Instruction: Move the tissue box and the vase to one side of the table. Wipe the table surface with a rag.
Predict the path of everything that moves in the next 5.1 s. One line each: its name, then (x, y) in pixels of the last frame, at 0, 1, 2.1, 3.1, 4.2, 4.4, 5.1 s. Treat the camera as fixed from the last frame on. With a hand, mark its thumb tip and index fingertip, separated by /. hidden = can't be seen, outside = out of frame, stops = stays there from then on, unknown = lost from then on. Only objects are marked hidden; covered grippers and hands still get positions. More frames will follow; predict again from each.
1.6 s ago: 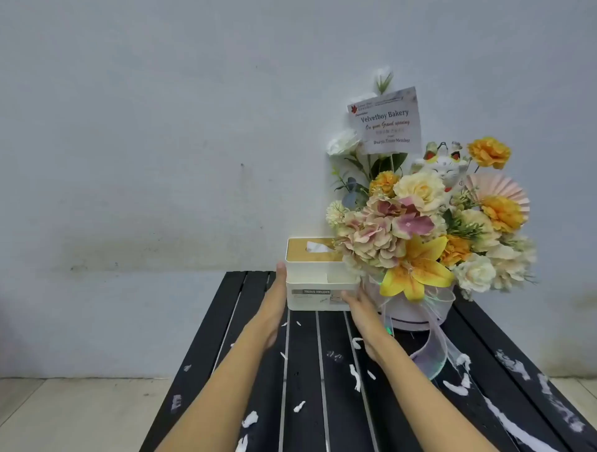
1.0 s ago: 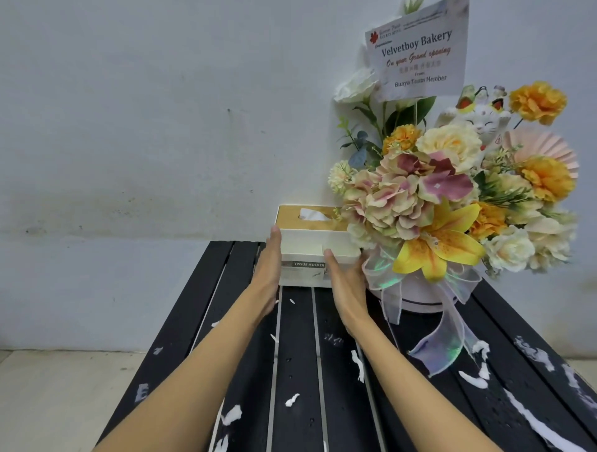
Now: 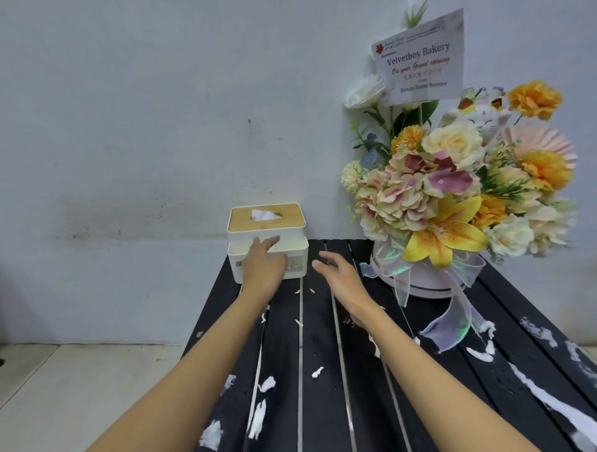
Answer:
flower arrangement in pink vase: (450, 188) (414, 190) (366, 189) stops
left hand: (279, 249)/(277, 230) (366, 219)/(381, 225) outside outside outside outside outside
right hand: (312, 260)/(317, 249) (437, 252)/(422, 248) outside outside outside outside outside/(474, 439)

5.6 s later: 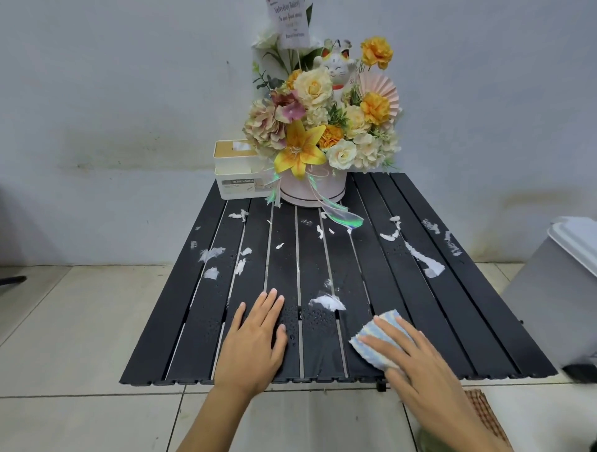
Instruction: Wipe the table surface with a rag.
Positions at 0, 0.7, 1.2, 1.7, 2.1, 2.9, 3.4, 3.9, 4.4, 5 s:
light blue rag: (381, 340) (331, 348) (313, 293) (321, 261) (315, 318) (327, 280) (324, 345) (306, 305) (308, 273) (280, 277)
left hand: (281, 325)/(279, 303) (277, 324)/(278, 304) (279, 324)/(279, 303) (279, 323)/(281, 300) (277, 324)/(279, 305) (277, 322)/(279, 302) (275, 324)/(278, 304) (275, 324)/(279, 306) (223, 322)/(231, 282) (177, 333)/(174, 293)
right hand: (391, 363)/(358, 336) (345, 375)/(307, 362) (322, 306)/(293, 294) (319, 266)/(305, 257) (332, 332)/(296, 320) (329, 286)/(310, 271) (345, 367)/(304, 345) (311, 321)/(285, 298) (299, 278)/(287, 267) (268, 279)/(261, 275)

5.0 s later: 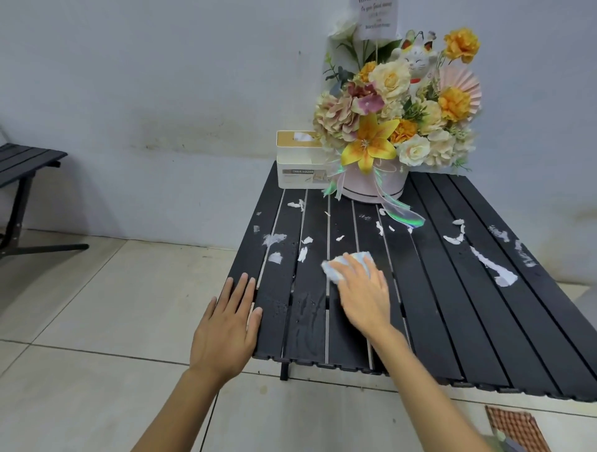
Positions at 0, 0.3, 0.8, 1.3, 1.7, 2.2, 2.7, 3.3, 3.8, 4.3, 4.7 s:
light blue rag: (347, 268) (313, 343) (285, 332) (295, 294) (299, 276) (273, 290) (251, 320) (265, 309) (348, 293) (313, 241) (315, 236)
left hand: (254, 310)/(248, 273) (257, 304)/(249, 287) (253, 302)/(249, 290) (233, 315)/(239, 274) (229, 316)/(234, 280) (217, 323)/(225, 281) (187, 351)/(203, 311) (227, 306)/(230, 278) (243, 301)/(240, 262) (246, 295)/(243, 260) (245, 296)/(243, 260)
right hand: (338, 268)/(325, 265) (336, 362)/(292, 346) (294, 355)/(262, 334) (291, 311)/(271, 291) (297, 279)/(286, 266) (273, 300)/(255, 284) (266, 329)/(234, 317) (280, 320)/(248, 308) (360, 305)/(331, 292) (308, 241)/(295, 240) (318, 239)/(304, 236)

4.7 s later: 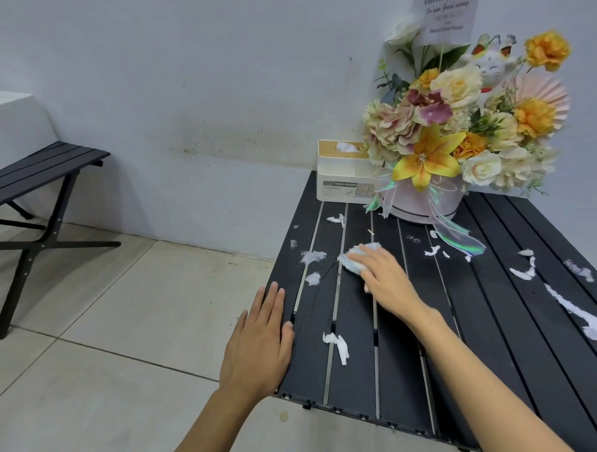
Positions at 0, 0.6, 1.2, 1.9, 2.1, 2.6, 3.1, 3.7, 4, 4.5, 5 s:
light blue rag: (359, 257) (334, 313) (307, 290) (351, 361) (345, 341) (339, 407) (334, 305) (294, 261) (314, 345) (330, 208) (300, 245)
left hand: (284, 324)/(281, 279) (280, 310)/(278, 278) (280, 312)/(279, 280) (281, 313)/(279, 280) (280, 313)/(278, 282) (280, 313)/(278, 281) (280, 312)/(278, 280) (270, 310)/(269, 277) (271, 310)/(269, 278) (276, 311)/(281, 311) (273, 319)/(272, 275)
right hand: (364, 261)/(345, 255) (353, 320)/(316, 321) (317, 300)/(290, 298) (377, 390)/(323, 370) (368, 358)/(326, 339) (363, 439)/(307, 412) (327, 311)/(312, 306) (295, 265)/(279, 259) (337, 372)/(292, 354) (334, 211)/(324, 200) (309, 251)/(288, 248)

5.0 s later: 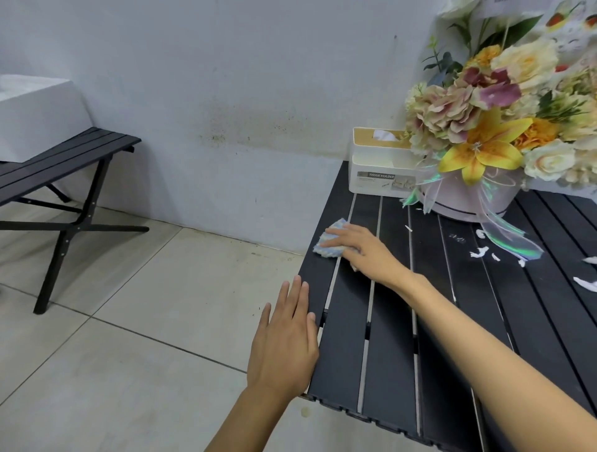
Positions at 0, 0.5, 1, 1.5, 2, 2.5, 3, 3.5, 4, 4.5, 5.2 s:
light blue rag: (333, 239) (379, 207) (374, 272) (399, 217) (412, 207) (385, 249) (369, 286) (369, 245) (357, 352) (343, 367) (319, 261)
left hand: (308, 318)/(305, 270) (327, 267)/(324, 243) (328, 258)/(324, 234) (328, 258)/(325, 233) (328, 257)/(325, 232) (328, 258)/(324, 233) (324, 260)/(319, 235) (310, 317)/(316, 279) (311, 320)/(315, 277) (311, 316)/(315, 276) (313, 308)/(314, 275)
right hand: (343, 246)/(320, 242) (389, 210)/(371, 201) (389, 280)/(357, 276) (405, 220)/(389, 215) (420, 212)/(407, 203) (400, 248)/(376, 240) (383, 297)/(345, 282) (371, 249)/(352, 240) (386, 370)/(338, 346) (368, 394)/(319, 374) (320, 263)/(301, 259)

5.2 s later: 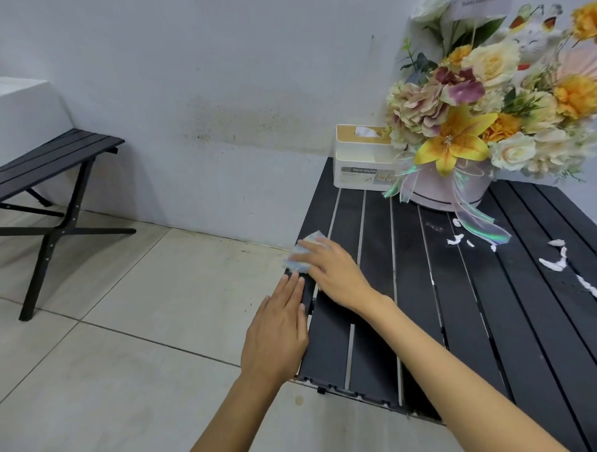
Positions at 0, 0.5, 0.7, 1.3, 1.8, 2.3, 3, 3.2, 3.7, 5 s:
light blue rag: (306, 253) (334, 217) (328, 264) (298, 241) (349, 302) (341, 288) (338, 274) (354, 360) (349, 270) (384, 238)
left hand: (300, 296)/(301, 266) (296, 312)/(300, 265) (301, 303)/(302, 265) (304, 296)/(300, 267) stops
right hand: (306, 254)/(288, 251) (331, 221)/(322, 217) (335, 272)/(309, 267) (304, 243)/(279, 248) (364, 309)/(331, 305) (356, 306)/(320, 295) (355, 291)/(324, 279) (384, 385)/(330, 373) (357, 283)/(332, 275) (383, 241)/(369, 235)

